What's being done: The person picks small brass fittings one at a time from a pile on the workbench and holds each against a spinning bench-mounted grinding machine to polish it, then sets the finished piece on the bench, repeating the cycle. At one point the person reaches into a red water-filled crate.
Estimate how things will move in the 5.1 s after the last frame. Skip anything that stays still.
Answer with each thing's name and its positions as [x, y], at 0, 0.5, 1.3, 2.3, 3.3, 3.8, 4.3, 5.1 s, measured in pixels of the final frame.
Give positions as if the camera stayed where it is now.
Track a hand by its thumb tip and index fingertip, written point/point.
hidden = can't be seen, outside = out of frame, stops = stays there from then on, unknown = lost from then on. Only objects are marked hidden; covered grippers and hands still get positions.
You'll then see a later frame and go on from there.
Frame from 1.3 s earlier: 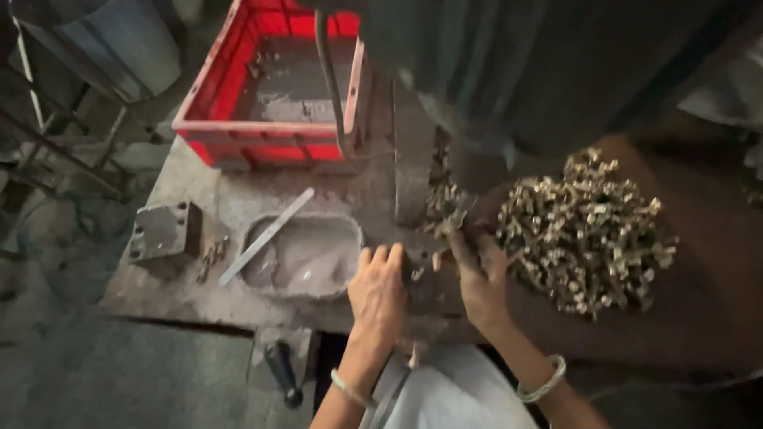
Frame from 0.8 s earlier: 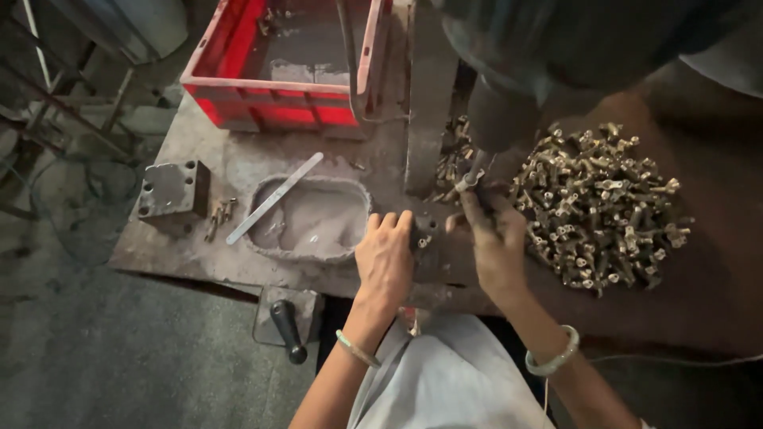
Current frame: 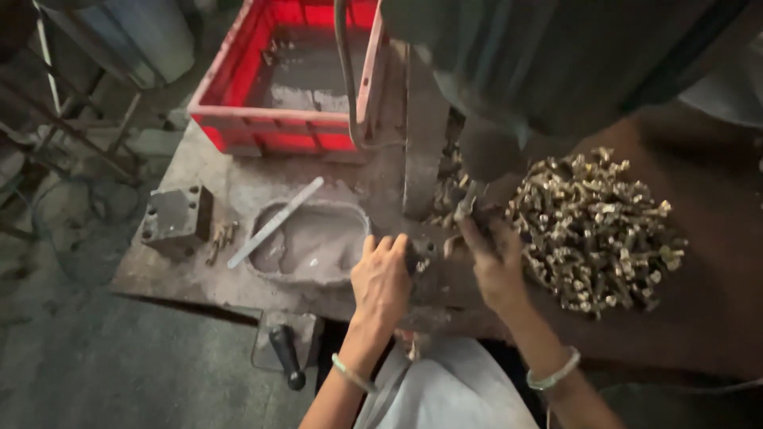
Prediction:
small brass fitting: [464, 209] [465, 208] [435, 214] [284, 68] hidden hidden hidden hidden
small brass fitting: [421, 263] [416, 271] hidden hidden [460, 214] [457, 210] [466, 202] [458, 210]
small brass fitting: hidden hidden hidden hidden hidden [469, 308] [417, 273] [405, 262]
left hand: [397, 263]/[403, 246] [409, 283]/[397, 260] [420, 233]/[405, 193] [351, 245]/[350, 214] [571, 245]/[566, 220] [467, 306]/[468, 307] [429, 319]/[433, 254] [440, 283]/[449, 266]
right hand: [463, 223]/[457, 217] [466, 229]/[458, 222] [472, 234]/[467, 229] [446, 289]/[434, 281] [467, 225]/[457, 225] [472, 220]/[459, 218] [475, 220]/[465, 209] [469, 222]/[456, 215]

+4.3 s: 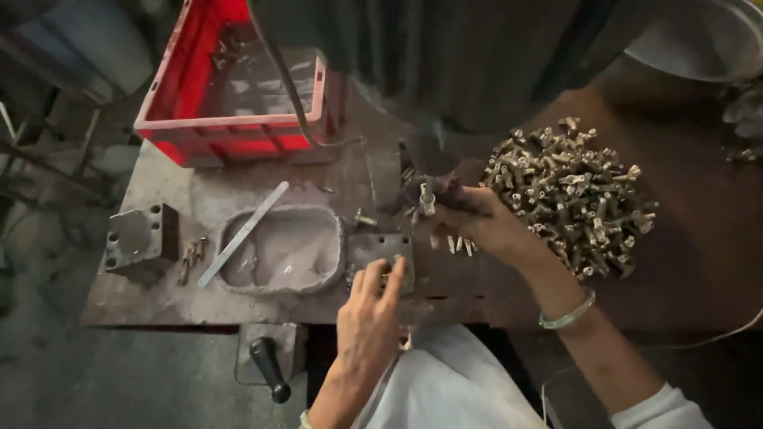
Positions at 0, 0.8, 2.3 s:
small brass fitting: [386, 278] [376, 266] [365, 277]
left hand: [403, 322]/[400, 257] [412, 283]/[420, 265] [353, 305]/[352, 297]
right hand: [437, 217]/[426, 207] [432, 220]/[418, 215] [422, 225]/[415, 218]

